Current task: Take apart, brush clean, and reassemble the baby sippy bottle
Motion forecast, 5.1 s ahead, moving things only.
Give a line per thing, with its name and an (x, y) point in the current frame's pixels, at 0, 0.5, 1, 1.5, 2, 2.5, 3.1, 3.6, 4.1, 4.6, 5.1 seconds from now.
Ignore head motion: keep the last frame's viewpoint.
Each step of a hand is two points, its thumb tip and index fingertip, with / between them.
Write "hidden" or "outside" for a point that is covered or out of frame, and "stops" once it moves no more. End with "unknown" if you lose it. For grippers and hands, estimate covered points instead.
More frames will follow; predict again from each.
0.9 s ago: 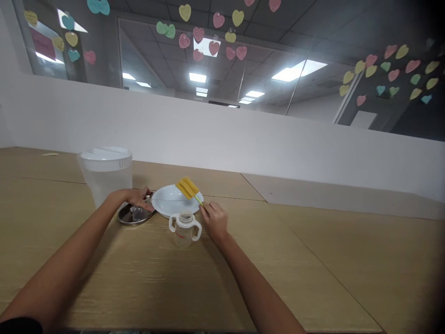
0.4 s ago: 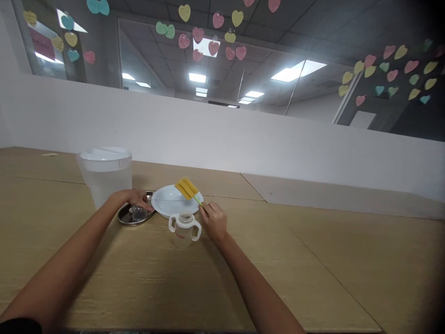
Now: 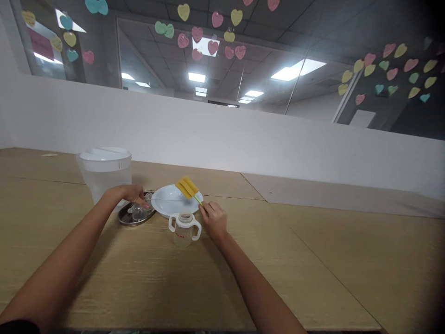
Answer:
yellow sponge brush with green handle: (194, 195) (204, 189) (213, 186) (187, 189) (191, 198) (191, 195) (189, 194) (220, 183) (215, 200) stops
clear baby bottle with white handles: (184, 230) (184, 230) (186, 231) (165, 173) (172, 179) (175, 181) (168, 175) (159, 168) (186, 195) (197, 233) (196, 240)
right hand: (201, 205)/(201, 206) (207, 201)/(203, 200) (214, 200)/(214, 190) (200, 207)/(193, 196) (198, 209)/(194, 200) (199, 206)/(198, 202) (198, 204)/(199, 204) (224, 195)/(220, 198) (222, 206)/(218, 209) (220, 212)/(218, 211) (217, 209)/(216, 205)

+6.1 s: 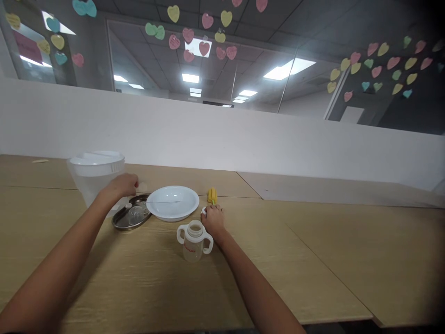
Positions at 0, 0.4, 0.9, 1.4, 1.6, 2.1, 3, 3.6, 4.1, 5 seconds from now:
weighted straw with round disc: (132, 194) (167, 185) (174, 191) (185, 190) (181, 187) (167, 191) (174, 193) (195, 199) (181, 191) (184, 195)
thin wire straw brush: hidden hidden hidden hidden hidden hidden hidden hidden (219, 198) (208, 218)
left hand: (131, 194)/(137, 190) (163, 183)/(166, 182) (175, 187)/(177, 192) (186, 187)/(189, 190) (182, 185)/(182, 188) (169, 190)/(171, 192) (176, 191)/(177, 194) (193, 197)/(198, 202) (184, 188)/(186, 191) (184, 192)/(187, 195)
right hand: (204, 213)/(206, 212) (203, 213)/(206, 211) (203, 213)/(206, 211) (203, 213)/(206, 211) (201, 209)/(206, 209) (205, 205)/(206, 206) (206, 203)/(205, 204) (200, 203)/(197, 201) (217, 195)/(213, 191) (198, 204)/(193, 201)

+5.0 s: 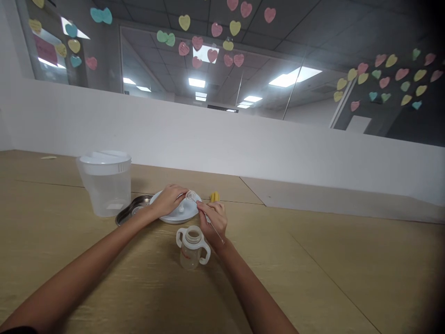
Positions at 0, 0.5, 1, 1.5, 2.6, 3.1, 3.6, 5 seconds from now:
weighted straw with round disc: (188, 198) (188, 198) (188, 198) (188, 198) (188, 200) (186, 195) (191, 201) (197, 204)
thin wire straw brush: (211, 223) (208, 222) (209, 221) (206, 217) (206, 216) (201, 210) (209, 219) (204, 210)
left hand: (187, 195)/(190, 198) (188, 195)/(191, 197) (188, 196)/(190, 198) (188, 196)/(190, 200) (191, 198)/(193, 201) (184, 195)/(186, 196) (190, 199)/(192, 201) (194, 205)/(199, 207)
right hand: (201, 208)/(196, 205) (199, 209)/(195, 206) (201, 208)/(195, 205) (201, 208)/(195, 205) (201, 209)/(194, 205) (210, 210)/(203, 216) (210, 210)/(205, 223) (203, 207)/(202, 215)

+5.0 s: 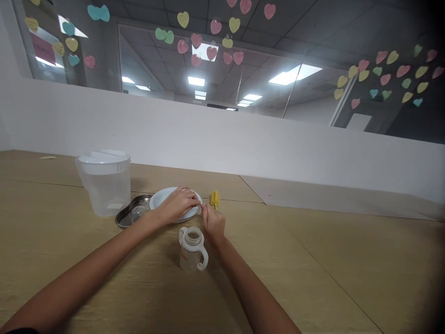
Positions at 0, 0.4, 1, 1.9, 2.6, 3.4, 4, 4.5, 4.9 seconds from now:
weighted straw with round disc: (197, 203) (189, 196) (184, 193) (175, 195) (174, 199) (182, 180) (202, 206) (201, 213) (199, 211)
thin wire straw brush: (204, 209) (200, 206) (196, 205) (192, 205) (182, 208) stops
left hand: (194, 204)/(199, 206) (187, 197)/(191, 196) (182, 193)/(185, 193) (178, 194)/(179, 193) (174, 196)/(175, 198) (186, 182)/(189, 181) (204, 207)/(208, 210) (204, 211)/(203, 217) (204, 211)/(207, 212)
right hand: (203, 206)/(202, 214) (203, 207)/(202, 218) (204, 209)/(202, 220) (202, 210)/(202, 222) (213, 201)/(208, 212) (213, 201)/(209, 203) (207, 214)/(209, 208) (207, 216)/(207, 210) (207, 218)/(208, 212)

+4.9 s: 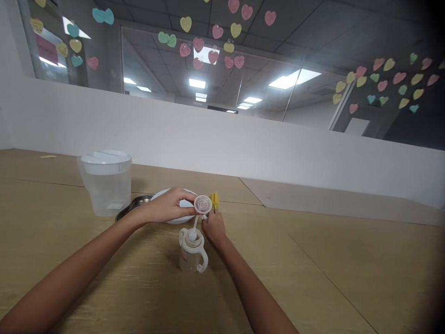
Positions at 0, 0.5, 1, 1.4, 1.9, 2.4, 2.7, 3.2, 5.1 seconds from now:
weighted straw with round disc: (200, 212) (200, 215) (194, 233) (196, 240) (196, 240) (196, 240) (196, 240) (196, 240) (193, 236)
white screw collar ring: (205, 218) (206, 214) (208, 210) (200, 199) (195, 204) (158, 182) (149, 189) (149, 199) (130, 322)
left hand: (204, 212)/(207, 214) (202, 217)/(206, 218) (194, 232)/(197, 240) (199, 211)/(207, 191) (199, 211)/(204, 194) (166, 188)/(163, 183) (157, 195)/(152, 190) (146, 203)/(146, 198) (102, 307)/(126, 291)
right hand: (206, 219)/(207, 214) (207, 219)/(209, 214) (207, 211)/(211, 205) (200, 205)/(208, 193) (198, 211)/(203, 198) (207, 205)/(208, 195) (208, 205)/(207, 195) (207, 206)/(202, 198) (195, 259)/(200, 236)

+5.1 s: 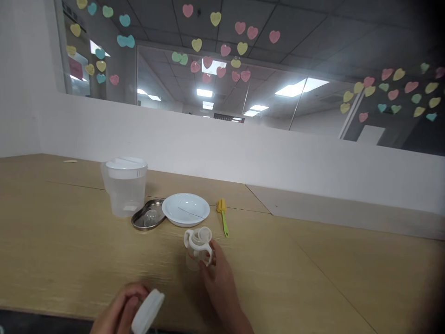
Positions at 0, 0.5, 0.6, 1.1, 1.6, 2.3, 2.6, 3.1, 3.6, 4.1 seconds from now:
clear baby bottle with white handles: (197, 250) (195, 246) (195, 246) (195, 246) (192, 246) stops
white screw collar ring: (148, 312) (159, 302) (161, 299) (177, 285) (195, 231) (194, 228) stops
clear silicone nipple: hidden hidden hidden (167, 261) (195, 224) (195, 221) stops

